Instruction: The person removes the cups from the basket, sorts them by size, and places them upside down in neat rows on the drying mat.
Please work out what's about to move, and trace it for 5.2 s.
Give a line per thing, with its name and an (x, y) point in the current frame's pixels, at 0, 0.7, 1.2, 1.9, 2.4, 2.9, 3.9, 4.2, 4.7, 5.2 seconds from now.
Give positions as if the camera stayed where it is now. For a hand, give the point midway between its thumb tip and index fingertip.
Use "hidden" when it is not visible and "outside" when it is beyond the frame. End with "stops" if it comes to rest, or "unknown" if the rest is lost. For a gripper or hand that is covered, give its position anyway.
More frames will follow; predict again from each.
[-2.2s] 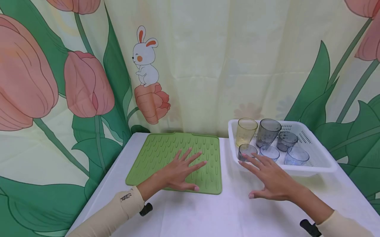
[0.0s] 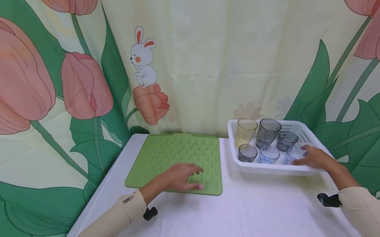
small clear blue glass: (294, 156) (293, 149) (280, 147) (242, 166) (233, 174) (232, 175) (228, 166) (226, 167) stops
left hand: (206, 180) (211, 168) (216, 159) (231, 163) (234, 171) (233, 174) (227, 163) (224, 163) (223, 163) (222, 167)
right hand: (300, 157) (299, 147) (283, 146) (244, 164) (237, 170) (234, 175) (227, 177) (229, 177) (235, 172) (234, 174)

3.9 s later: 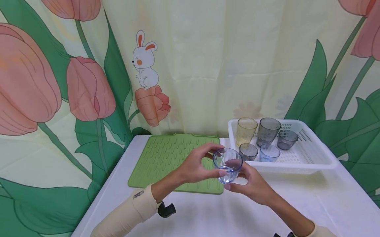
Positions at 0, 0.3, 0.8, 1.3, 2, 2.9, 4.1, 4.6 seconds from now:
small clear blue glass: (227, 164) (226, 164) (225, 165) (225, 167) (220, 167) (209, 164) (183, 140) (177, 135)
left hand: (227, 161) (224, 161) (223, 161) (222, 165) (216, 169) (193, 169) (145, 180) (142, 181)
right hand: (227, 175) (229, 175) (235, 170) (234, 172) (231, 170) (215, 163) (184, 138) (177, 134)

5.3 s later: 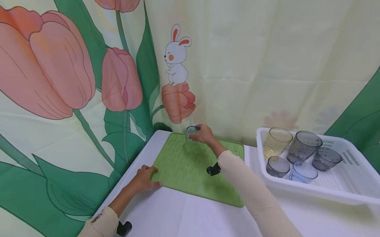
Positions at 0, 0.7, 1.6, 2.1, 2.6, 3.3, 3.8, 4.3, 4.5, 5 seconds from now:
small clear blue glass: (192, 135) (184, 136) stops
left hand: (160, 179) (160, 179) (160, 179) (160, 179) (161, 179) (160, 179) (160, 178) (168, 175) (178, 172) (207, 168)
right hand: (193, 133) (186, 133) (182, 132) (184, 131) (190, 132) (201, 143) (216, 155) (237, 168) (245, 172) (262, 181)

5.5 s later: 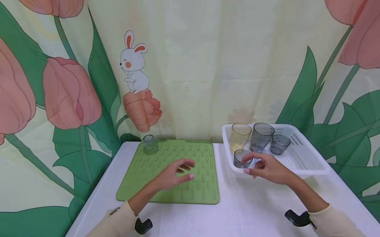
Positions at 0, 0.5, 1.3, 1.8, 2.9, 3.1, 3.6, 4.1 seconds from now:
small clear blue glass: (262, 162) (262, 162) (264, 160) (262, 160) (252, 156) (245, 162) (240, 167) (239, 171)
left hand: (197, 171) (208, 166) (221, 161) (229, 159) (234, 156) (239, 161) (241, 167) (240, 169)
right hand: (246, 168) (265, 154) (268, 161) (266, 161) (257, 157) (249, 163) (243, 169) (241, 175)

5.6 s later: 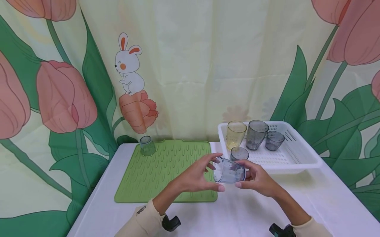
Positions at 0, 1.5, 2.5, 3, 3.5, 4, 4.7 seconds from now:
small clear blue glass: (229, 171) (218, 172) (207, 167) (200, 165) (193, 159) (181, 152) (174, 146)
left hand: (226, 171) (212, 176) (187, 185) (158, 185) (139, 189) (133, 194) (132, 194)
right hand: (237, 174) (225, 171) (213, 165) (206, 162) (197, 156) (184, 148) (174, 142)

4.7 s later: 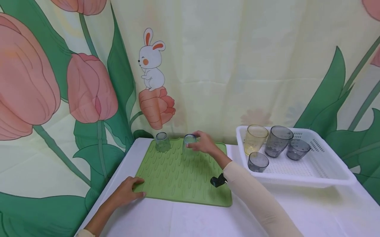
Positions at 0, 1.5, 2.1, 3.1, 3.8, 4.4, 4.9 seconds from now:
left hand: (146, 189) (146, 189) (146, 189) (148, 186) (185, 175) (204, 170) (213, 166)
right hand: (190, 142) (186, 138) (190, 139) (219, 163) (243, 171) (263, 157) (264, 161)

